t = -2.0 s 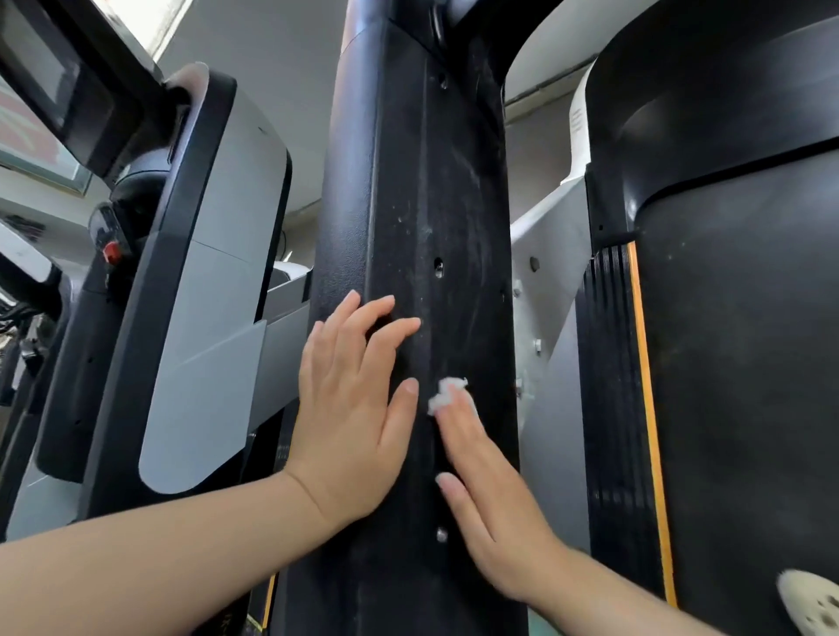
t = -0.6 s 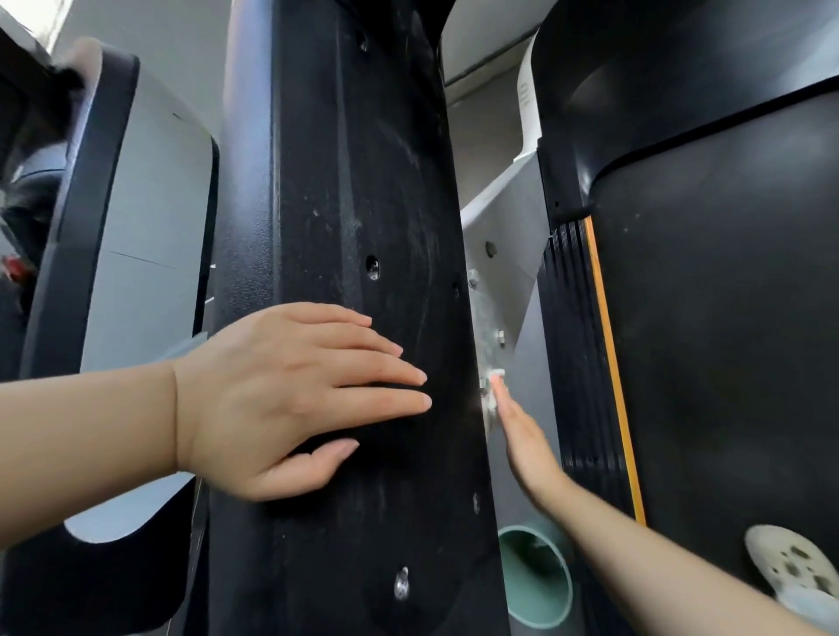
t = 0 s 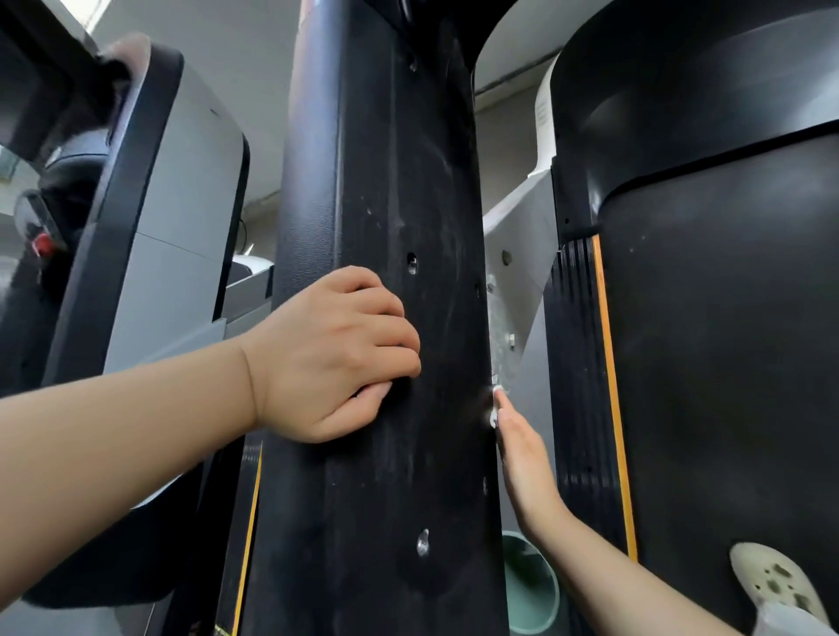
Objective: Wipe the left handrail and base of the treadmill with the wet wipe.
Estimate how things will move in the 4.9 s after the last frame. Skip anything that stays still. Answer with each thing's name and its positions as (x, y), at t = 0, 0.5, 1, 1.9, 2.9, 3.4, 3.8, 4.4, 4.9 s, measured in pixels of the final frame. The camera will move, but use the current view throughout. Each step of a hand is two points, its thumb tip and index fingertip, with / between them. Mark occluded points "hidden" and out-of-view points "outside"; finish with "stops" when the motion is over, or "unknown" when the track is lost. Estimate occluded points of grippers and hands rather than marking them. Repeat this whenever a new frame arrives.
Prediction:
white wet wipe: (496, 405) (487, 317) (477, 222) (430, 205) (367, 213) (342, 297) (269, 329) (222, 537) (245, 610)
left hand: (385, 378)/(400, 372) (381, 367)/(385, 370) (380, 367)/(382, 373) (342, 317)/(354, 242) (330, 293)/(326, 216) (310, 284)/(315, 210) (270, 456)/(277, 338) outside outside
right hand: (496, 406)/(493, 378) (467, 257)/(458, 244) (447, 215)/(443, 201) (401, 242)/(422, 187) (350, 282)/(348, 201) (304, 378)/(323, 287) (219, 412)/(265, 301) outside/(254, 559) (278, 635)/outside

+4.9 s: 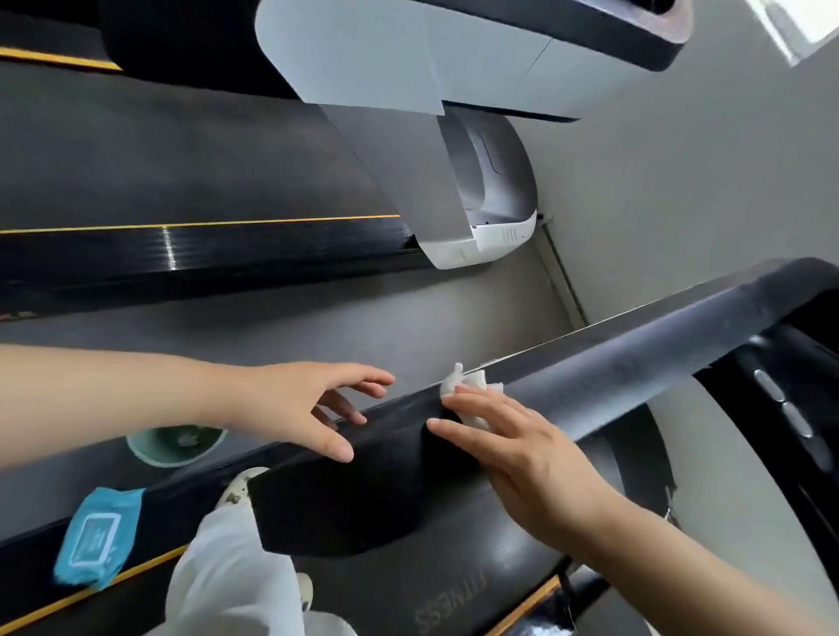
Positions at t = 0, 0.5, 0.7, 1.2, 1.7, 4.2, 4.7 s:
white wet wipe: (468, 389) (398, 396) (399, 405) (356, 425) (339, 422) hidden hidden
left hand: (358, 461)/(398, 380) (363, 424)/(408, 375) (370, 438)/(421, 379) (325, 452)/(329, 470) (323, 469)/(362, 407) (272, 540)/(310, 482) (338, 539)/(297, 427)
right hand: (481, 433)/(432, 414) (403, 415)/(409, 424) (419, 392)/(397, 398) (479, 385)/(438, 395) (378, 382)/(336, 365) unknown

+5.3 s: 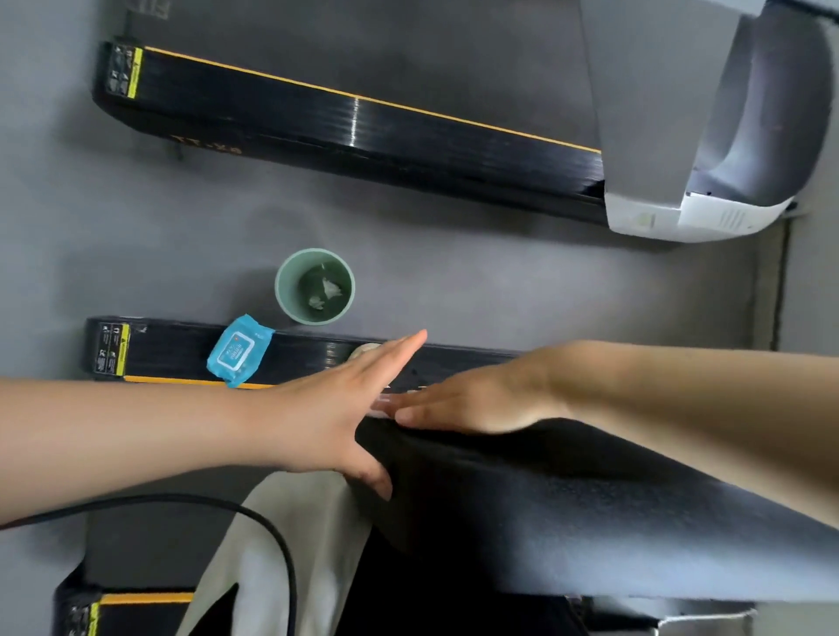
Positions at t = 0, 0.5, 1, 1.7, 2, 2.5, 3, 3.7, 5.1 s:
white wet wipe: (381, 407) (577, 419) (625, 407) (481, 398) (488, 393) (425, 402) (366, 411) (391, 384) hidden
left hand: (395, 492)/(421, 328) (404, 500)/(501, 351) (413, 496)/(535, 352) (405, 502)/(478, 351) (410, 505)/(480, 353) (390, 471)/(471, 354) (337, 434)/(394, 388) (335, 445)/(409, 393) (354, 458)/(451, 410)
right hand: (399, 425)/(363, 405) (650, 504)/(538, 416) (629, 435)/(592, 399) (490, 435)/(477, 424) (496, 440)/(471, 396) (454, 470)/(421, 407) (402, 467)/(365, 416) (409, 390)/(393, 391) (449, 378)/(459, 389)

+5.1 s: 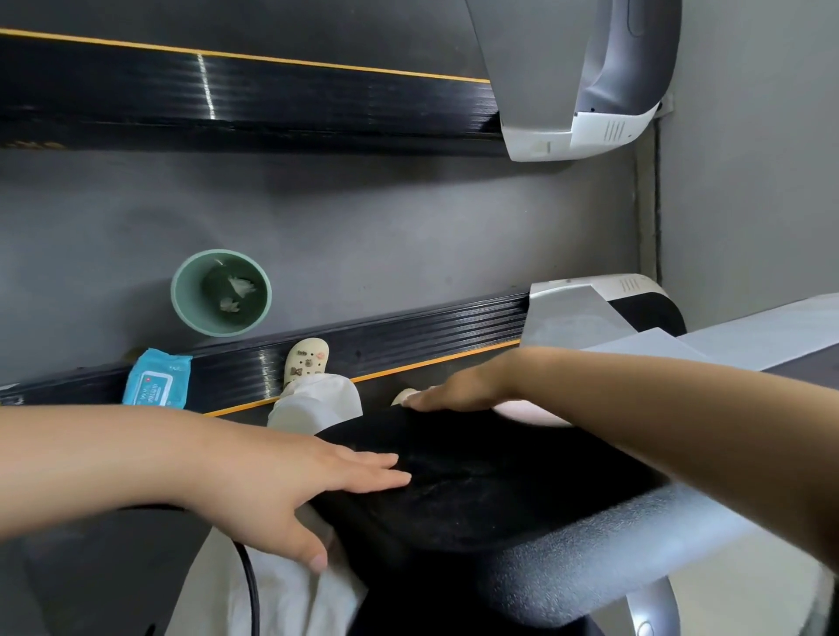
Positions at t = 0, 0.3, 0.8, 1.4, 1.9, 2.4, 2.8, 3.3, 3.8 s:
white wet wipe: hidden (444, 410) (452, 415) (385, 487) (470, 442) (539, 406) (585, 397) (553, 399) (500, 379)
left hand: (341, 559)/(425, 466) (328, 553)/(420, 475) (318, 557)/(416, 482) (338, 527)/(411, 427) outside/(547, 459) (413, 592)/(530, 452) (410, 575)/(524, 441) (420, 562)/(523, 435) (407, 560)/(523, 439)
right hand: (407, 407)/(417, 402) (483, 461)/(438, 411) (496, 467)/(449, 422) (434, 579)/(377, 491) (633, 498)/(541, 406) (556, 436)/(518, 400) (611, 399)/(552, 401) (575, 383)/(531, 385) (505, 409)/(505, 394)

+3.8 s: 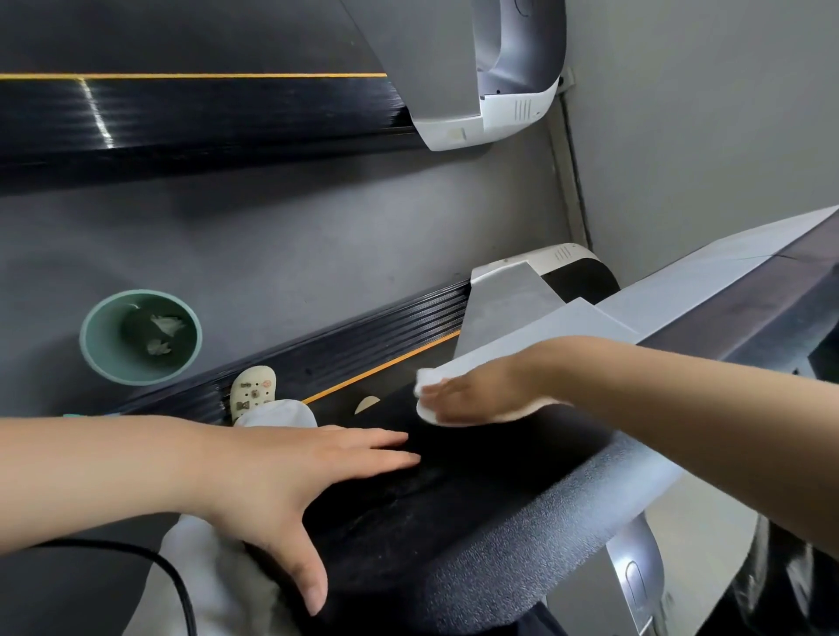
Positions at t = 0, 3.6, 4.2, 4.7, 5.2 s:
white wet wipe: (427, 383) (590, 382) (751, 311) (776, 283) (801, 272)
left hand: (321, 618)/(439, 450) (548, 460)/(627, 344) (762, 335)/(783, 299) (778, 301)/(799, 282) (799, 284)/(825, 272)
right hand: (433, 414)/(437, 396) (606, 403)/(567, 395) (800, 313)/(775, 287) (799, 318)/(815, 290) (797, 315)/(826, 288)

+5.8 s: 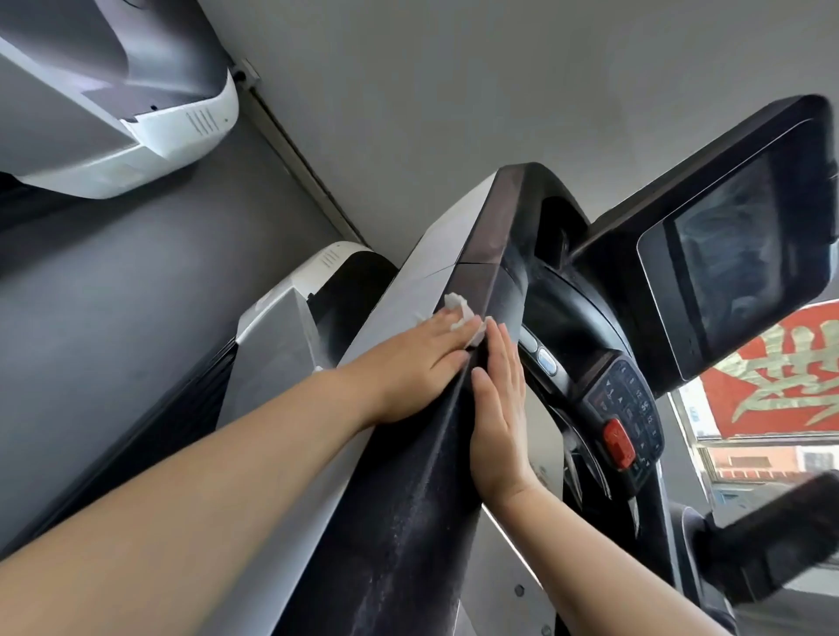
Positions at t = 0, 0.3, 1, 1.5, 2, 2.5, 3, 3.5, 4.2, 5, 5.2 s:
white wet wipe: (461, 319) (400, 481) (377, 542) (376, 539) (371, 552) (419, 458) (387, 508) (384, 506) outside (338, 509) (345, 451)
left hand: (464, 346)/(486, 307) (388, 585)/(438, 465) outside/(418, 525) outside/(415, 507) outside/(408, 519) (404, 509)/(444, 432) (371, 577)/(419, 483) (370, 562)/(417, 483) outside (328, 547)/(356, 478) (337, 478)/(363, 418)
right hand: (479, 372)/(490, 319) (472, 367)/(480, 318) (463, 429)/(479, 374) (468, 429)/(482, 378) (470, 421)/(483, 380) (464, 426)/(481, 377) (453, 417)/(477, 376) (442, 406)/(479, 369) (449, 410)/(482, 374) (421, 419)/(480, 377) (410, 431)/(458, 364)

